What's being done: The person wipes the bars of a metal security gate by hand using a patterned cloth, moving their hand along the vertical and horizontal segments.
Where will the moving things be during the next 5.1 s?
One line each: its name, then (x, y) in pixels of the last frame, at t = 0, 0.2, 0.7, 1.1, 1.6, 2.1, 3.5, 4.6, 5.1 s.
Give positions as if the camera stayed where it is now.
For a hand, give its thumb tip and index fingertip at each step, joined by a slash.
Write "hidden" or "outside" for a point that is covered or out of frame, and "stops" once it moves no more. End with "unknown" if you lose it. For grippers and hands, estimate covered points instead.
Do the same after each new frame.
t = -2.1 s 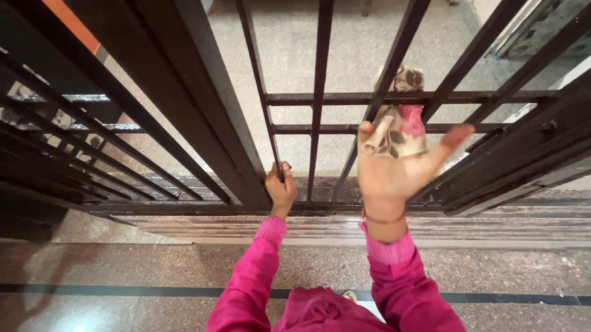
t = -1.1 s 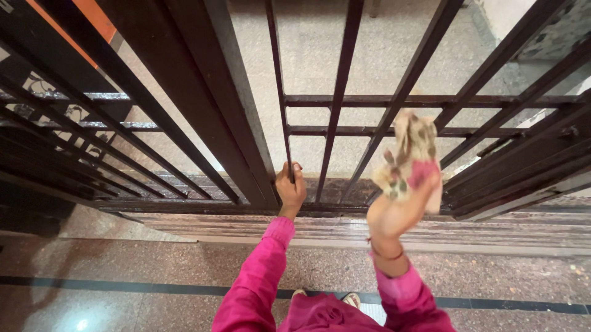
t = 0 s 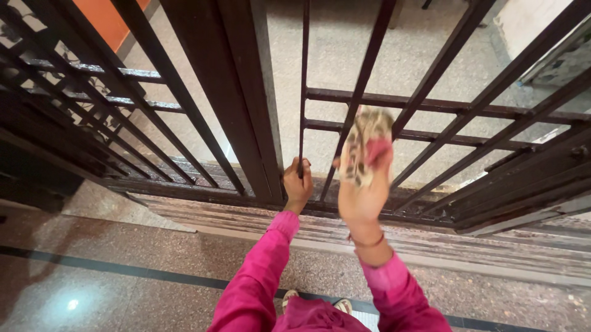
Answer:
cream floral-patterned cloth: (368, 146) (346, 159) (322, 109) (320, 94) (424, 194) outside outside (407, 198) (444, 234)
right hand: (387, 153)/(370, 133) (359, 174)/(344, 156) (353, 112)/(320, 91) (340, 103)/(316, 91) (459, 199)/(449, 183) (550, 139)/(559, 126) outside (386, 209)/(392, 193) (447, 230)/(431, 232)

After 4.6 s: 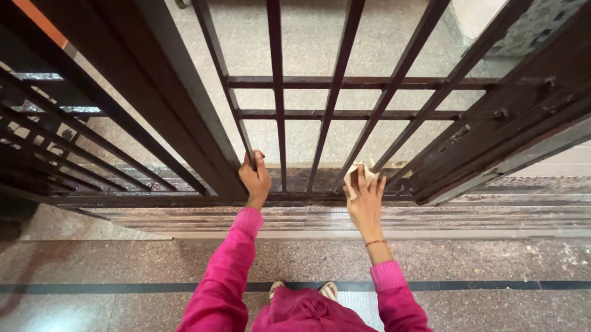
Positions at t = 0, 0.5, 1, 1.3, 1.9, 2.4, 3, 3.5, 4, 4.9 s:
cream floral-patterned cloth: (362, 174) (391, 203) (417, 58) (373, 140) (309, 231) (384, 177) (345, 141) (299, 210) (273, 73) (327, 242)
right hand: (344, 188)/(348, 172) (393, 198)/(380, 202) (368, 91)/(391, 63) (336, 150)/(358, 132) (322, 229)/(323, 230) (395, 189)/(391, 171) (313, 156)/(319, 148) (315, 199)/(307, 194) (253, 97)/(276, 63) (351, 226)/(340, 227)

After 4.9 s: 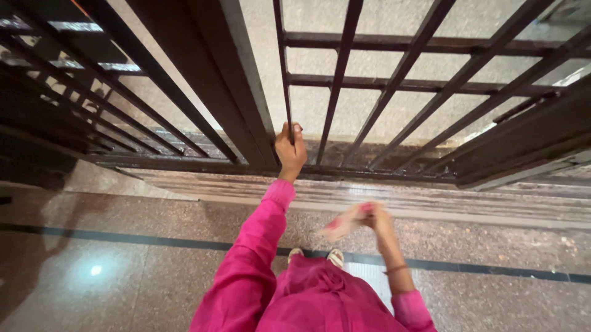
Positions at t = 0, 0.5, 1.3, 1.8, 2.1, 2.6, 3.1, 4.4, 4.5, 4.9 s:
cream floral-patterned cloth: (351, 219) (392, 185) (418, 155) (337, 151) (351, 160) (413, 157) (372, 170) (356, 164) (351, 165) (325, 160)
left hand: (296, 126)/(300, 127) (292, 127)/(296, 127) (291, 126)/(295, 125) (307, 143)/(285, 136) (359, 207)/(350, 186) (362, 191)/(349, 163) (392, 202)/(386, 185) (370, 189)/(363, 170) (364, 190)/(356, 171) (331, 174)/(320, 155)
right hand: (377, 204)/(366, 205) (366, 192)/(371, 180) (406, 168)/(411, 160) (323, 169)/(326, 154) (344, 183)/(347, 177) (388, 188)/(403, 180) (369, 201)/(371, 180) (359, 201)/(364, 186) (362, 203)/(367, 181) (411, 185)/(421, 165)

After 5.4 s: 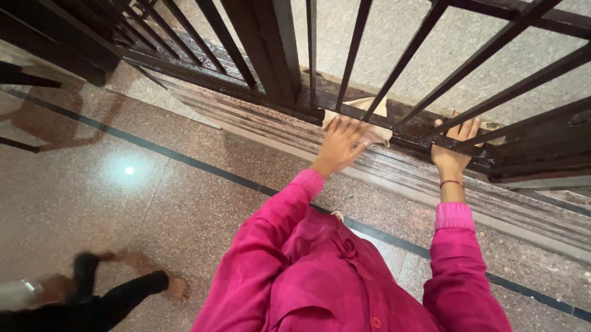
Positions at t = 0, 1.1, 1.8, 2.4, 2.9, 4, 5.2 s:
cream floral-patterned cloth: (362, 117) (369, 114) (377, 122) (386, 114) (444, 127) (408, 121) (412, 126)
left hand: (365, 140)/(366, 124) (376, 132)/(373, 111) (384, 155)/(385, 133) (408, 150)/(407, 113) (444, 180)/(463, 139) (406, 164)/(424, 131) (406, 171)/(429, 139)
right hand: (437, 123)/(457, 113) (436, 124)/(452, 118) (442, 130)/(450, 121) (442, 135)/(453, 122) (468, 173)/(499, 152) (460, 171)/(502, 147) (460, 172)/(502, 152)

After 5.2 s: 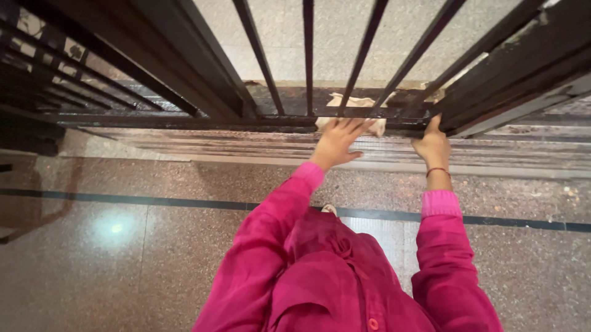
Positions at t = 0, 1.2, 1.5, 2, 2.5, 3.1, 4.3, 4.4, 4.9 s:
cream floral-patterned cloth: (352, 113) (289, 108) (296, 112) (315, 113) (340, 105) (387, 104) (333, 100) (325, 107) (283, 112)
left hand: (361, 156)/(371, 120) (318, 142)/(303, 101) (326, 152)/(307, 114) (346, 158)/(327, 113) (370, 145)/(362, 97) (410, 163)/(409, 117) (358, 137)/(343, 89) (350, 145)/(335, 98) (311, 145)/(288, 106)

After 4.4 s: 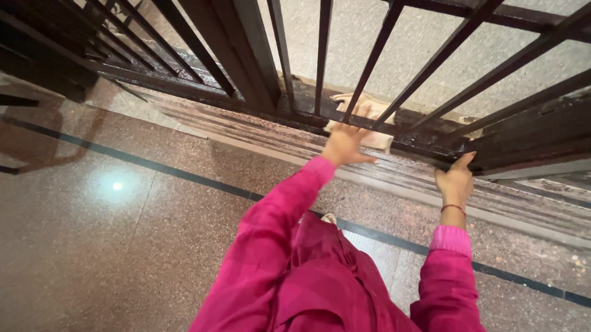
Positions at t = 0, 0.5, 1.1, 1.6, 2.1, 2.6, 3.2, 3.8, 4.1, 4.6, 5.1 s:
cream floral-patterned cloth: (363, 120) (320, 114) (336, 120) (389, 124) (407, 132) (315, 111) (326, 109) (325, 100) (327, 105) (345, 156) (318, 136)
left hand: (378, 163)/(375, 114) (340, 153)/(328, 109) (354, 171)/(347, 120) (402, 182)/(412, 134) (405, 184)/(424, 139) (331, 154)/(325, 113) (345, 147)/(339, 111) (350, 126)/(346, 98) (340, 125)/(344, 113) (313, 140)/(332, 137) (297, 129)/(312, 123)

